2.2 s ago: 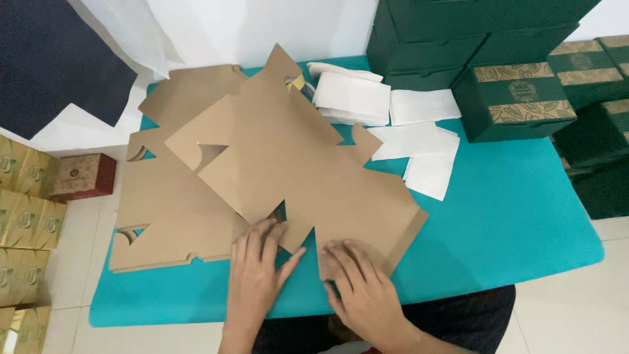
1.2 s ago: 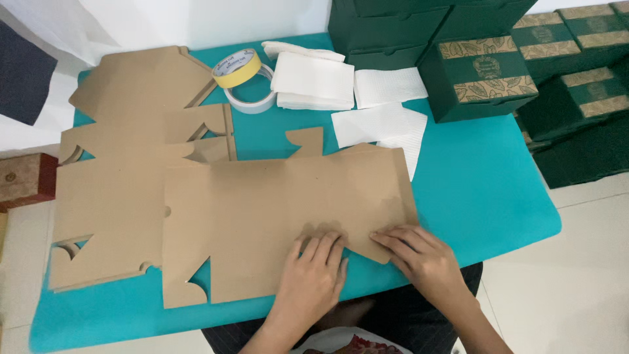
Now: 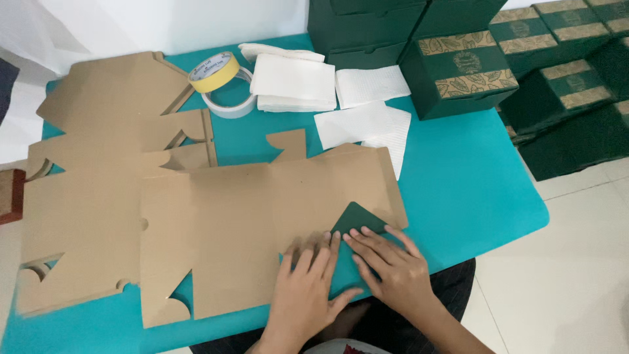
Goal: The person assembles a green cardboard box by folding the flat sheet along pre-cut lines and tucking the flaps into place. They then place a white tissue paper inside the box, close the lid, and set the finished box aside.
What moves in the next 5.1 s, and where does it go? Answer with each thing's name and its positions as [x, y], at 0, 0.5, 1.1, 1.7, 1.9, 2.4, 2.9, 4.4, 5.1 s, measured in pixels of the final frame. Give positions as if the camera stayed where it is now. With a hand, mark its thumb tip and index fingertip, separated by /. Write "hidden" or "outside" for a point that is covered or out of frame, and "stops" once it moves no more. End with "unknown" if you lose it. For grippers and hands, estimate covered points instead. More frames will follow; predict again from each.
green cardboard box with brown interior: [273, 221] [274, 225] [269, 220] [267, 217] [270, 219] [271, 216] [269, 215] [319, 203] [323, 193]
left hand: [362, 290]/[339, 234] [355, 291]/[336, 236] [307, 312]/[288, 269] [317, 304]/[295, 273] [297, 283]/[296, 272] [305, 280]/[293, 260] [307, 278]/[294, 245] [291, 287]/[276, 268] [281, 242]/[246, 216]
right hand: [354, 257]/[345, 237] [388, 238]/[402, 246] [375, 252]/[357, 245] [315, 316]/[322, 253] [313, 307]/[323, 254] [311, 242]/[330, 238] [310, 270]/[301, 245] [355, 286]/[369, 244] [330, 232]/[340, 210]

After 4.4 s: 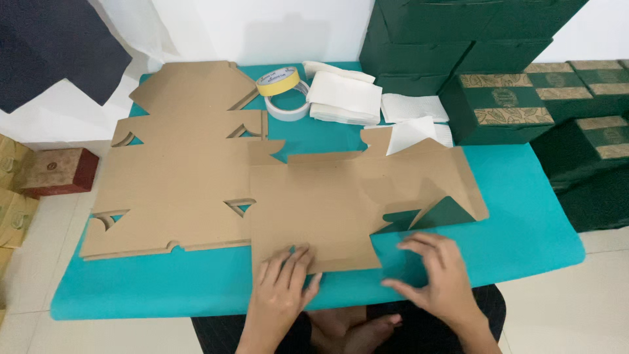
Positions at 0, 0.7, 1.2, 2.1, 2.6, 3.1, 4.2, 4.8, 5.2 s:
green cardboard box with brown interior: [359, 197] [361, 192] [362, 194] [361, 193] [368, 195] [367, 193] [371, 190] [372, 190] [381, 188]
left hand: [322, 273]/[311, 251] [315, 234]/[288, 203] [317, 258]/[330, 240] [248, 282]/[264, 245] [269, 273]/[280, 256] [283, 243]/[262, 237] [267, 256]/[241, 242] [273, 261]/[273, 253] [317, 252]/[327, 239]
right hand: [383, 283]/[401, 243] [363, 230]/[375, 210] [363, 241]/[341, 234] [377, 254]/[358, 235] [351, 261]/[343, 242] [330, 260]/[309, 242] [338, 274]/[318, 255] [373, 229]/[380, 199] [371, 231]/[383, 227]

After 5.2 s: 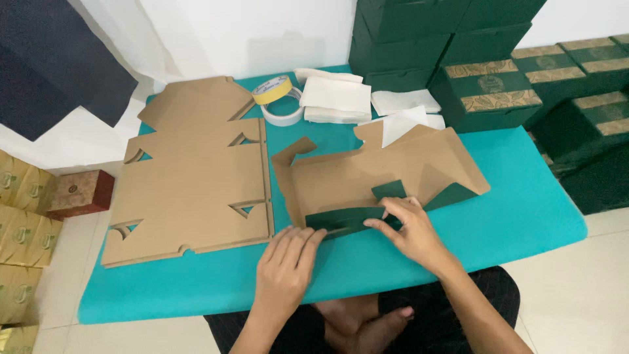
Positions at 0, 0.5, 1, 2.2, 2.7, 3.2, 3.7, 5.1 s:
green cardboard box with brown interior: [374, 180] [380, 185] [379, 184] [388, 185] [389, 186] [386, 185] [398, 179] [355, 180]
left hand: [314, 242]/[323, 231] [310, 231]/[303, 227] [307, 234]/[303, 230] [304, 234]/[323, 226] [306, 229]/[328, 220] [327, 234]/[322, 226] [330, 229]/[321, 231] [323, 236]/[326, 217]
right hand: [369, 224]/[381, 219] [360, 226]/[359, 221] [362, 227]/[360, 219] [364, 231]/[350, 221] [363, 230]/[349, 223] [413, 228]/[426, 197] [403, 231]/[397, 226] [371, 240]/[364, 213]

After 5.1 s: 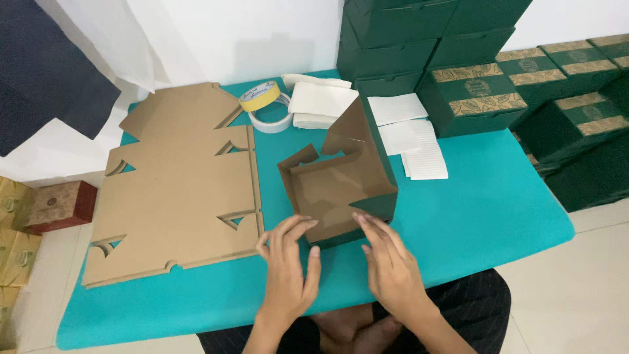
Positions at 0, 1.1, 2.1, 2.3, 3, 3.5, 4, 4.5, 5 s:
green cardboard box with brown interior: [346, 187] [346, 202] [343, 186] [354, 186] [356, 184] [354, 183] [355, 186] [345, 185] [350, 183]
left hand: [314, 246]/[317, 226] [294, 266]/[306, 260] [315, 232]/[313, 221] [332, 227]/[328, 218] [329, 220]/[328, 225] [331, 225]/[336, 222] [328, 251]/[322, 232] [327, 226]/[314, 234] [336, 221]/[322, 228]
right hand: [363, 248]/[356, 221] [388, 169]/[368, 184] [383, 240]/[380, 230] [385, 236]/[383, 230] [383, 229]/[376, 222] [376, 224]/[358, 228] [380, 231]/[363, 220] [372, 225]/[369, 231] [365, 229]/[371, 239]

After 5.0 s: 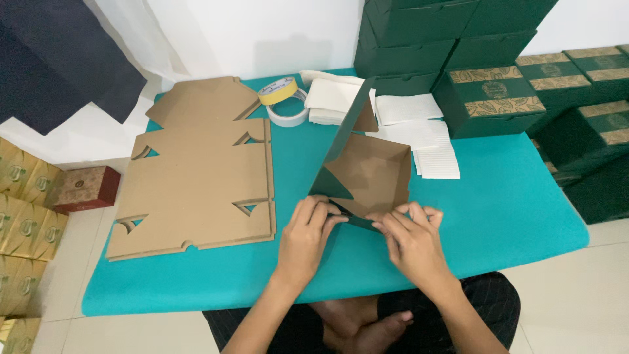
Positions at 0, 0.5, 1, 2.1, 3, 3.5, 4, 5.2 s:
green cardboard box with brown interior: [362, 177] [368, 173] [369, 171] [378, 179] [364, 181] [324, 204] [330, 189] [330, 189]
white tissue paper: [406, 136] [406, 136] [406, 136] [406, 136] [406, 136] [398, 139] [393, 145] [392, 253]
left hand: [346, 213]/[332, 218] [342, 215]/[340, 207] [334, 220]/[357, 205] [338, 231]/[350, 205] [315, 242]/[287, 206] [275, 260]/[267, 246] [274, 268]/[271, 250] [293, 233]/[279, 209]
right hand: [374, 222]/[380, 232] [367, 222]/[367, 224] [368, 215]/[371, 226] [367, 226]/[368, 212] [380, 226]/[378, 197] [418, 142]/[429, 131] [398, 146]/[430, 134] [438, 236]/[427, 231]

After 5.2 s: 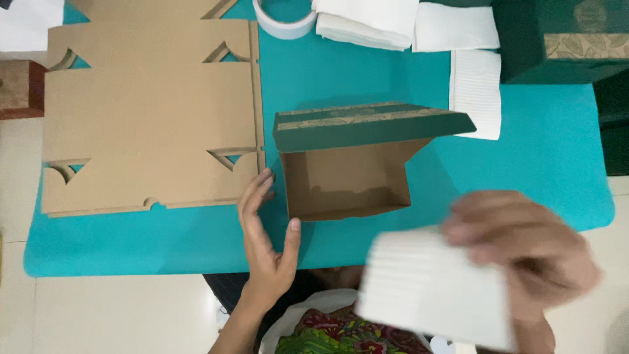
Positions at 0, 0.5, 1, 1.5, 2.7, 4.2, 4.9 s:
green cardboard box with brown interior: [349, 165] [343, 152] [348, 151] [353, 156] [355, 163] [349, 160] [343, 158]
white tissue paper: [434, 290] [314, 167] [317, 165] [341, 171] hidden hidden hidden
left hand: [291, 219]/[272, 182] [295, 213]/[273, 175] [293, 217]/[276, 177] [290, 155]/[272, 93] [284, 198]/[289, 149] [299, 213]/[304, 174] [333, 161]/[316, 104]
right hand: [505, 278]/[479, 251] [334, 137]/[331, 146] [343, 149]/[329, 138] [422, 138]/[437, 76] [439, 202]/[406, 160] [401, 209]/[379, 182] [364, 153]/[380, 98]

